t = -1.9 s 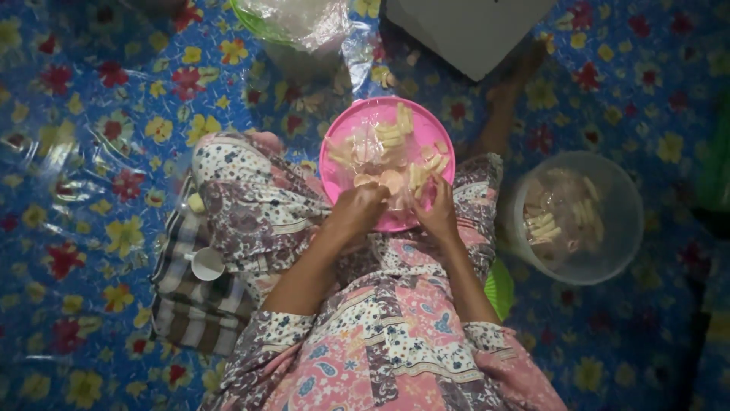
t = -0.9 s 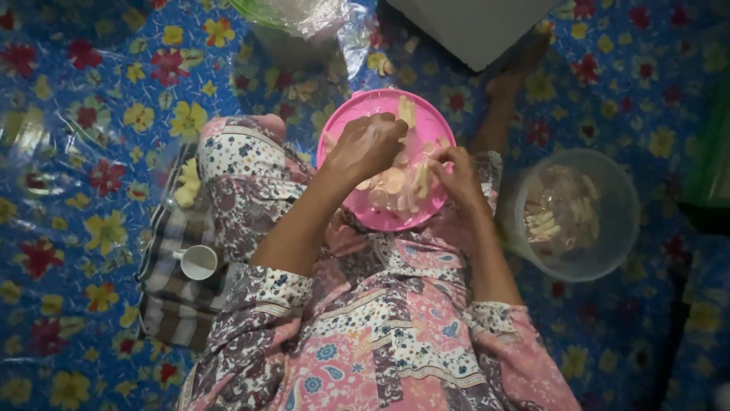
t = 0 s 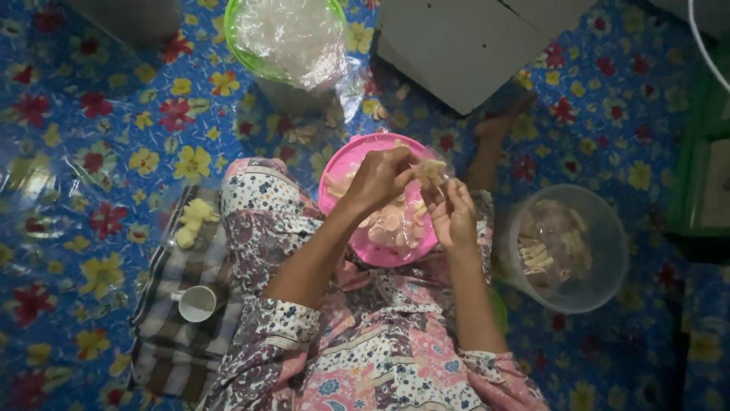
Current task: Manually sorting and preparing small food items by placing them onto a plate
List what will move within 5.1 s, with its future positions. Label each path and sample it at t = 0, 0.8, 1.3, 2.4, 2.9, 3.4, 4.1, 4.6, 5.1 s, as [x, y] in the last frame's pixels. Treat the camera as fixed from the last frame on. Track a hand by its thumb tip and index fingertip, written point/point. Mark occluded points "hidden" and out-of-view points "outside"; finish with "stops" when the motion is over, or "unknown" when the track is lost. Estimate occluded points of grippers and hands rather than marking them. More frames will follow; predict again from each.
small clear snack bag: [431, 175] [415, 203] [416, 203] [413, 185] [416, 196] [418, 203] [560, 247] [552, 248] [552, 248]
left hand: [416, 176]/[420, 164] [409, 190]/[412, 188] [415, 187]/[414, 182] [414, 164]/[408, 166] [419, 168]/[411, 172] [411, 162]/[410, 173] [393, 148]/[399, 146] [383, 141]/[385, 145] [372, 136]/[376, 138]
right hand: [451, 178]/[448, 180] [421, 189]/[422, 185] [424, 186]/[429, 180] [429, 174]/[437, 162] [426, 181]/[430, 184] [428, 185]/[430, 190] [585, 254]/[588, 249] [522, 225]/[534, 213] [377, 209]/[386, 180]

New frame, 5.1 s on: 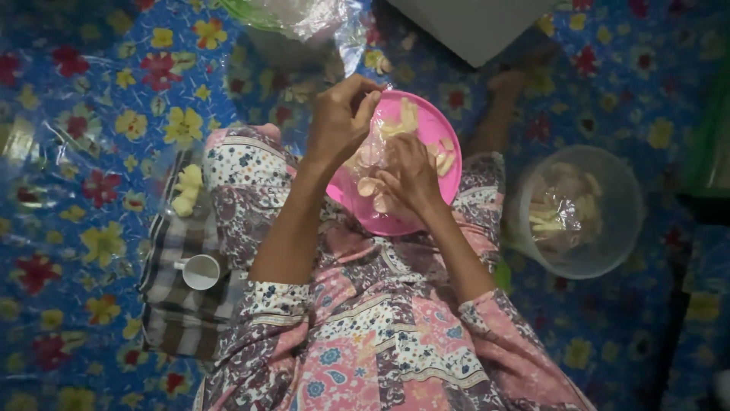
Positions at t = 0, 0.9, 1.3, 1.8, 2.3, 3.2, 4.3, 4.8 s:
small clear snack bag: [388, 154] [394, 153] [393, 167] [399, 172] [401, 174] [408, 160] stops
left hand: [378, 93]/[382, 95] [380, 116]/[379, 111] [389, 136]/[385, 129] [397, 168]/[403, 133] [404, 162]/[408, 148] [404, 123]/[406, 92] [410, 133]/[404, 130] [409, 127]/[402, 135]
right hand: [382, 174]/[391, 142] [420, 141]/[423, 141] [404, 163]/[411, 162] [415, 159]/[419, 162] [418, 157]/[420, 155] [440, 172]/[455, 150] [416, 133]/[421, 132] [432, 135]/[430, 141]

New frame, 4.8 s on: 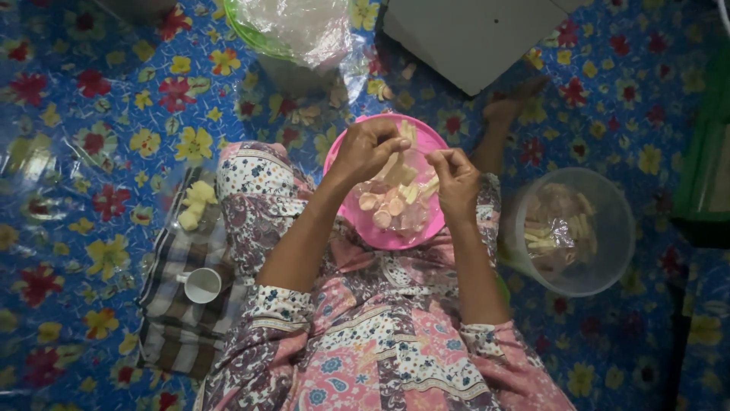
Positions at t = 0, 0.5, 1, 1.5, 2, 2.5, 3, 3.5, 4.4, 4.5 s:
small clear snack bag: [404, 177] [408, 180] [421, 179] [567, 223] [558, 226] stops
small clear snack bag: hidden hidden hidden hidden [419, 190] [413, 187] [412, 182] [432, 171] [414, 192] [414, 193]
left hand: [408, 143]/[402, 150] [416, 150]/[404, 154] [409, 129]/[408, 139] [397, 125]/[398, 132] [396, 128]/[394, 133] [392, 139]/[390, 142] [394, 151]/[393, 148] [414, 153]/[413, 140] [421, 171]/[418, 168] [420, 170]/[412, 167]
right hand: [430, 151]/[428, 157] [424, 160]/[428, 160] [459, 170]/[458, 170] [596, 232]/[607, 226] [503, 212]/[509, 201] [424, 192]/[436, 177] [425, 184]/[440, 167] [439, 179]/[452, 158] [421, 174]/[424, 173] [422, 174]/[427, 173]

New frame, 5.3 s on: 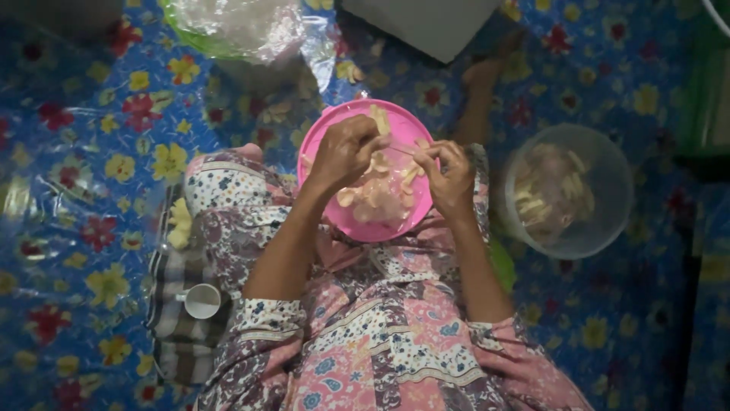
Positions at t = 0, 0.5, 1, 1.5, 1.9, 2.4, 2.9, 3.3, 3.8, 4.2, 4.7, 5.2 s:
small clear snack bag: [390, 174] [396, 165] [548, 153] [556, 186] stops
small clear snack bag: hidden hidden hidden hidden [361, 155] [347, 155] [346, 156] [337, 163] [358, 173] [370, 182] [377, 177] [385, 168]
left hand: [389, 143]/[375, 145] [389, 136]/[380, 139] [364, 120]/[360, 111] [354, 125]/[352, 120] [348, 114]/[345, 105] [335, 115]/[333, 107] [334, 120]/[331, 114] [337, 127]/[331, 118] [360, 143]/[360, 141] [379, 152]/[376, 149] [381, 140]/[375, 144] [389, 139]/[382, 145]
right hand: [415, 154]/[423, 158] [421, 153]/[428, 158] [581, 154]/[586, 150] [576, 208]/[594, 202] [483, 166]/[490, 152] [361, 163]/[367, 151] [367, 154]/[365, 147] [362, 153]/[364, 151] [376, 157]/[383, 145] [382, 154]/[387, 152] [399, 151]/[403, 153] [409, 147]/[413, 154]

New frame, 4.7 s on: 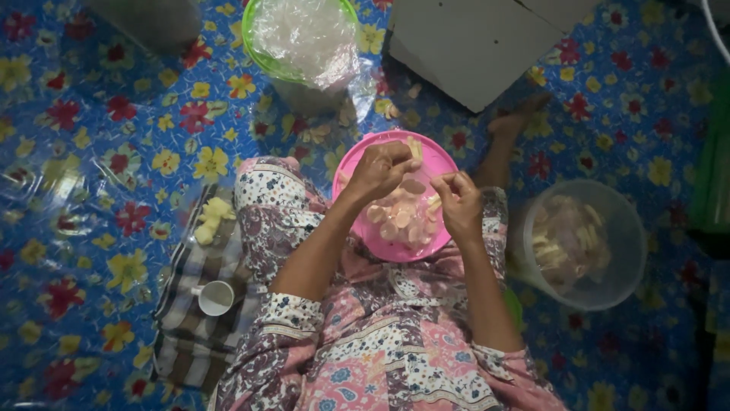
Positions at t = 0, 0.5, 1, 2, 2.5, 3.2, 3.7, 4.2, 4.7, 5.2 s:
small clear snack bag: [415, 194] [423, 188] [436, 190] [419, 189] [425, 182] [595, 219] [570, 227] stops
small clear snack bag: hidden hidden hidden hidden hidden [411, 216] [411, 216] [400, 219] [406, 208] [419, 200]
left hand: [417, 167]/[411, 169] [425, 166]/[418, 170] [433, 171]/[419, 175] [423, 163]/[415, 162] [429, 154]/[416, 160] [415, 143]/[412, 156] [406, 144]/[403, 151] [394, 148]/[390, 156] [408, 185]/[408, 174] [433, 184]/[430, 176]
right hand: [432, 178]/[435, 181] [442, 176]/[444, 183] [452, 183]/[451, 191] [429, 171]/[431, 168] [441, 175]/[446, 178] [635, 217]/[639, 212] [528, 218]/[533, 206] [415, 233]/[422, 217] [424, 208]/[427, 204] [432, 184]/[430, 183]

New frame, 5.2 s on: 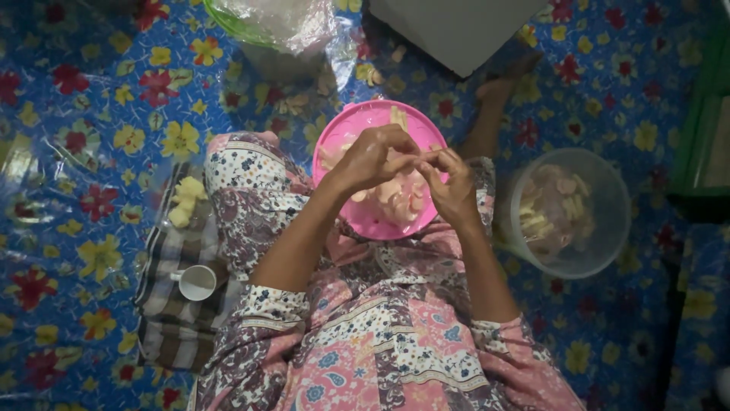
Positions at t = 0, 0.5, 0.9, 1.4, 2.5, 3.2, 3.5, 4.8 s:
small clear snack bag: [405, 183] [411, 172] [419, 165] [410, 174] [575, 194] [563, 202] stops
small clear snack bag: hidden hidden hidden hidden [394, 159] [394, 159] [380, 155] [389, 163]
left hand: [420, 163]/[417, 154] [417, 148]/[405, 147] [411, 145]/[401, 144] [416, 149]/[405, 150] [397, 126]/[396, 130] [378, 107]/[379, 111] [363, 103]/[366, 105] [387, 139]/[390, 133]
right hand: [419, 162]/[417, 160] [430, 160]/[434, 162] [444, 154]/[447, 154] [422, 157]/[428, 158] [593, 190]/[600, 186] [498, 182]/[507, 171] [392, 167]/[390, 149] [399, 152]/[415, 128]

